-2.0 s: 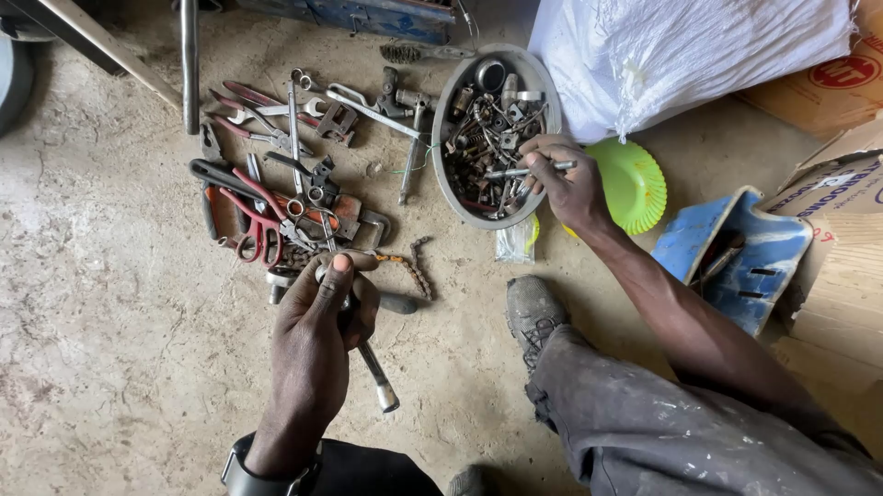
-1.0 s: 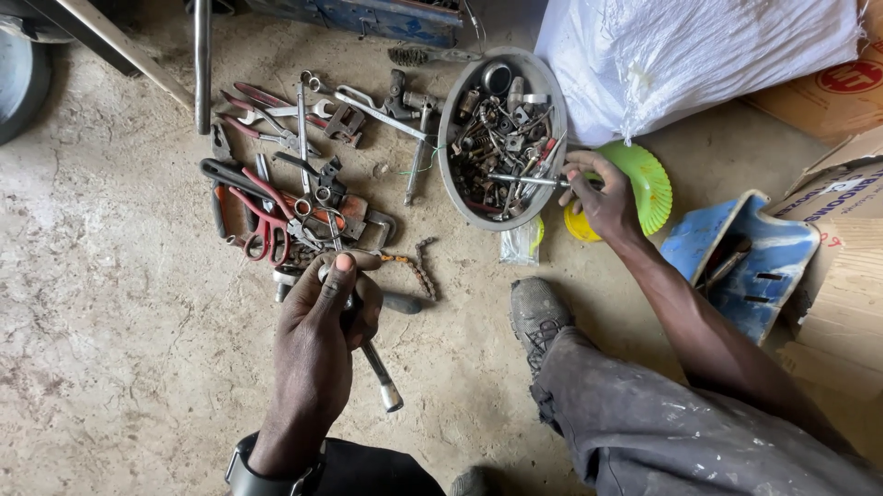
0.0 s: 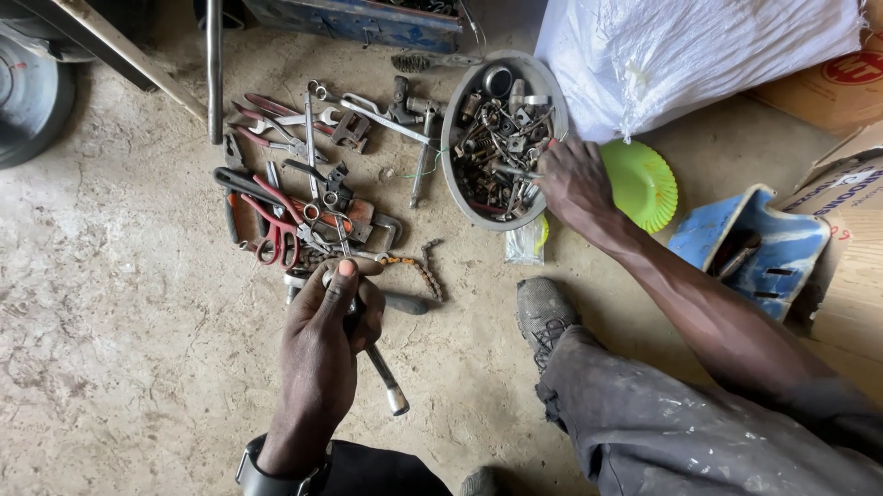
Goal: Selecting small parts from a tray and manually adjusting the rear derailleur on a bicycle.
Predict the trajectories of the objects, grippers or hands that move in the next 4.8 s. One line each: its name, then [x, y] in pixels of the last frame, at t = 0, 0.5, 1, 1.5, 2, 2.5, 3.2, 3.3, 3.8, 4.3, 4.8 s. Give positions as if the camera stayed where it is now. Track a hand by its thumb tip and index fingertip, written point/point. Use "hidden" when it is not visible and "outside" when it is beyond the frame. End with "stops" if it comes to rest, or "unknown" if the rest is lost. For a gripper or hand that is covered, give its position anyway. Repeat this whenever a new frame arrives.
L-shaped socket wrench: [379, 365] [385, 363] [386, 364] [388, 355] [413, 321] hidden hidden hidden hidden hidden hidden
silver metal rod: [530, 175] [581, 142] [535, 154] [526, 127] hidden hidden hidden hidden hidden hidden hidden
dark threaded axle bolt: hidden hidden hidden hidden hidden hidden [534, 122] [516, 139] [480, 212] [472, 137] [483, 112]
left hand: [346, 261]/[378, 272] [355, 257]/[382, 275] [348, 262]/[379, 269] [354, 257]/[383, 264] [400, 226]/[425, 239] [477, 204]/[471, 202] [449, 176]/[451, 167] [454, 189]/[453, 184] [489, 204]/[482, 207] [468, 140]/[462, 137] [492, 77]/[484, 83]
right hand: [534, 178]/[546, 164] [569, 154]/[566, 145] [539, 170]/[539, 149] [539, 120]/[530, 135] [566, 123]/[546, 136] [533, 166]/[535, 172] [553, 141]/[539, 124] [534, 163]/[522, 141] [496, 194]/[489, 183] [523, 123]/[524, 85] [505, 176]/[497, 143]

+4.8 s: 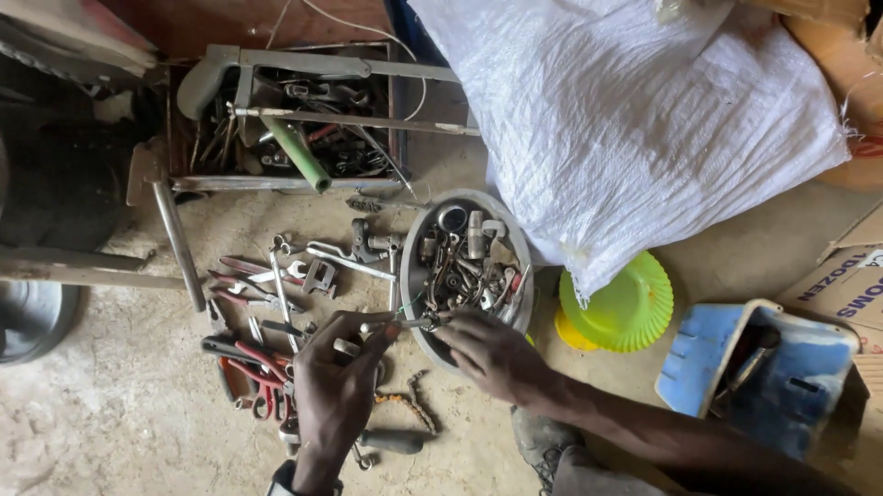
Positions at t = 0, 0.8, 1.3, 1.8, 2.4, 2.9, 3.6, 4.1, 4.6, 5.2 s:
dark threaded axle bolt: [407, 324] [343, 440] [344, 444] [344, 445] [338, 455] [340, 455] [356, 449] stops
small flat metal plate: hidden hidden [465, 340] [484, 309] [479, 358] [471, 374] [470, 366] stops
left hand: [392, 330]/[390, 326] [334, 450]/[332, 435] [335, 456]/[334, 439] [335, 453]/[334, 439] [326, 463]/[326, 446] [327, 464]/[326, 451] [334, 458]/[337, 445] stops
right hand: [453, 354]/[436, 329] [487, 273]/[457, 267] [466, 374]/[445, 363] [495, 323]/[492, 295] [475, 365]/[467, 357] [478, 375]/[457, 367] [485, 313]/[479, 286] [487, 298]/[472, 278] [474, 302]/[472, 294] [487, 283]/[488, 294]

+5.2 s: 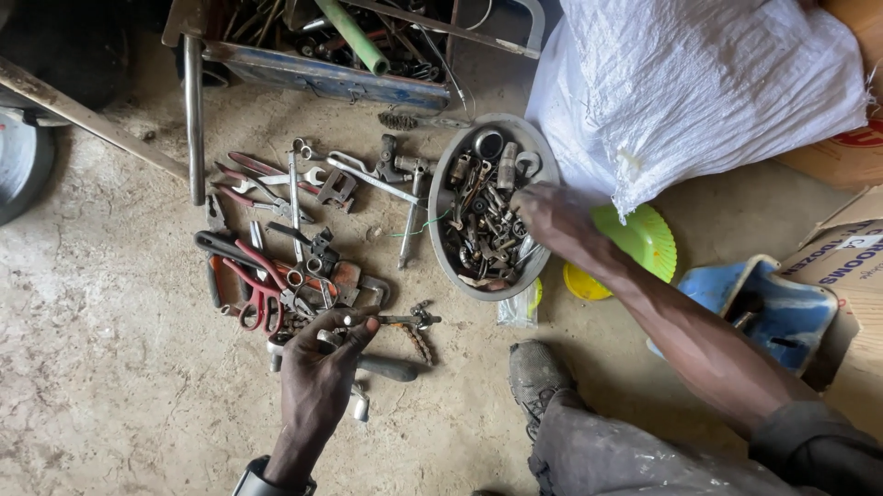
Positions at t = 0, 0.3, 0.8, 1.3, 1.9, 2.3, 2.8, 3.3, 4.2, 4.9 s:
L-shaped socket wrench: [356, 391] [356, 387] [349, 389] [353, 388] [352, 395] [345, 400] [348, 393] [348, 390] [333, 405] [292, 453]
dark threaded axle bolt: [395, 320] [393, 315] [383, 319] [390, 319] [395, 322] [387, 326] [390, 323] [382, 319] [376, 311] [316, 325]
small round metal nut: hidden hidden hidden hidden hidden [479, 203] [515, 198] [511, 155] hidden hidden
left hand: [374, 320]/[375, 314] [373, 315]/[373, 310] [364, 321]/[365, 315] [372, 321]/[371, 319] [373, 326]/[372, 326] [366, 328]/[365, 319] [370, 325]/[366, 317] [361, 322]/[361, 310] [358, 312]/[347, 290] [286, 331]/[297, 314]
right hand: [524, 200]/[521, 213] [509, 242]/[505, 228] [531, 189]/[530, 183] [525, 185]/[529, 177] [478, 201]/[468, 189] [475, 210]/[478, 192] [523, 207]/[509, 188] [515, 159]/[507, 144] [479, 188]/[489, 181] unknown

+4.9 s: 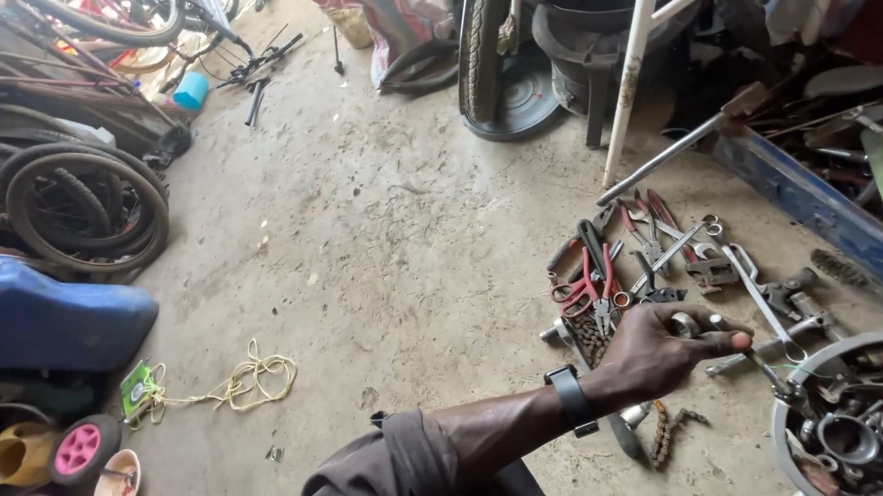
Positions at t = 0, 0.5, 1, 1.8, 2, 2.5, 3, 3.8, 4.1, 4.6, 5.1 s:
L-shaped socket wrench: [637, 408] [597, 410] [636, 407] [697, 403] [703, 405] [730, 404] [742, 405] [720, 401] [724, 404] [714, 402] [710, 402]
dark threaded axle bolt: [756, 358] [710, 365] [739, 399] [783, 394] [777, 389] [803, 389] [813, 383] [790, 377] [796, 380] [784, 382] [777, 378]
left hand: [740, 343]/[736, 339] [693, 340]/[692, 338] [719, 365]/[715, 351] [739, 359]/[749, 355] [739, 355]/[748, 353] [766, 359]/[775, 356] [779, 351]/[784, 351] [753, 348]/[756, 343] [756, 351]/[759, 344] [747, 352]/[751, 345] [743, 351]/[747, 344]

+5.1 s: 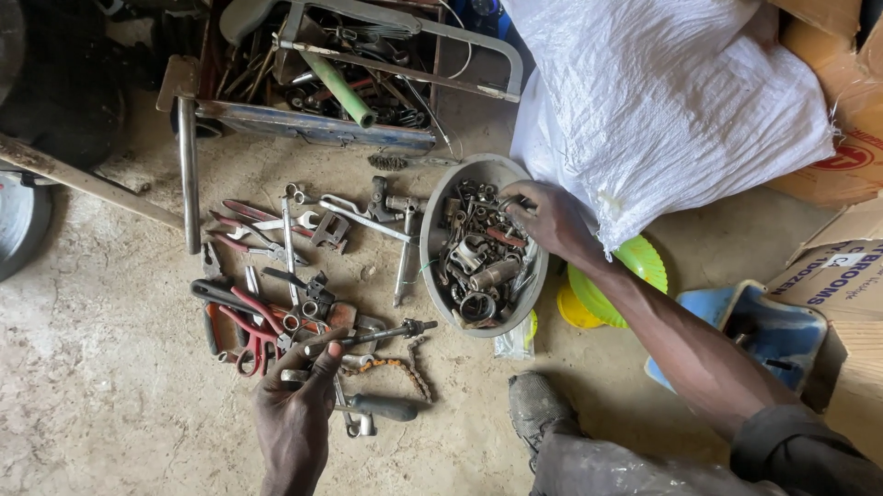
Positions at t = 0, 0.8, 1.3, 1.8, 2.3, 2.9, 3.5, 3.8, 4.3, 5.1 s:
L-shaped socket wrench: [355, 412] [352, 412] [346, 414] [349, 420] [346, 422] [344, 428] stops
dark threaded axle bolt: [378, 335] [377, 335] [374, 336] [378, 343] [376, 344] [370, 349] [369, 351] stops
left hand: [338, 345]/[341, 329] [339, 346]/[342, 330] [332, 347]/[336, 334] [342, 352]/[344, 339] [340, 352]/[347, 340] [337, 358]/[339, 343] [336, 360]/[340, 346] stops
right hand: [508, 210]/[502, 195] [510, 206]/[507, 200] [504, 232]/[501, 243] [493, 184]/[473, 183] [509, 249]/[500, 239] [522, 223]/[516, 200] [503, 207]/[495, 222] [527, 226]/[515, 230] [518, 207]/[515, 197] [504, 207]/[495, 196]

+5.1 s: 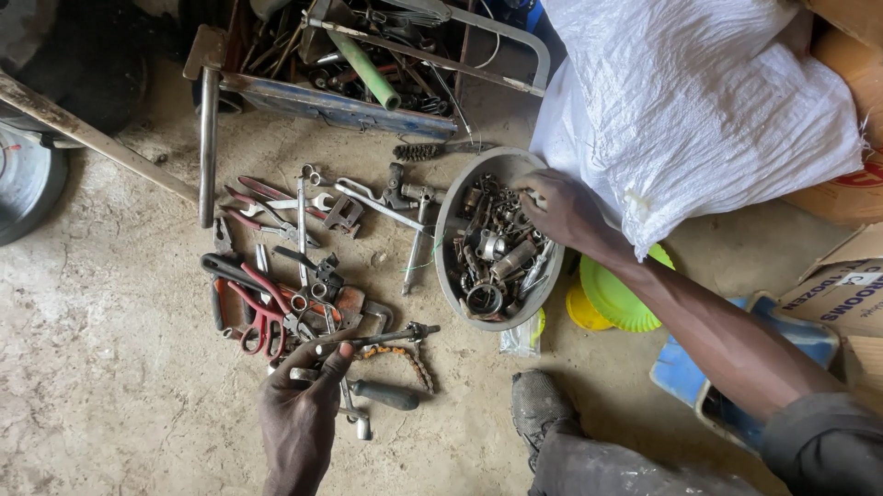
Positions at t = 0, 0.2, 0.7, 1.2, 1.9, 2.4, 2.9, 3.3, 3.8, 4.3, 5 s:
L-shaped socket wrench: [352, 413] [352, 412] [347, 417] [339, 422] [344, 411] [354, 406] [360, 399] [355, 395] [354, 399] [349, 407] [343, 419]
left hand: [349, 345]/[352, 332] [350, 343]/[352, 330] [340, 350]/[345, 339] [332, 353]/[337, 342] [339, 345]/[346, 333] [354, 337]/[359, 326] [364, 333]/[366, 320] [358, 329]/[360, 317] [353, 334]/[357, 323] [344, 344]/[349, 328] [338, 354]/[342, 341]
right hand: [520, 200]/[511, 189] [494, 208]/[464, 208] [522, 216]/[500, 205] [528, 221]/[503, 216] [523, 227]/[518, 207] [529, 205]/[524, 190] [494, 200]/[488, 189] [517, 184]/[520, 166] [520, 220]/[515, 204] [521, 194]/[520, 182] [520, 189]/[521, 180]

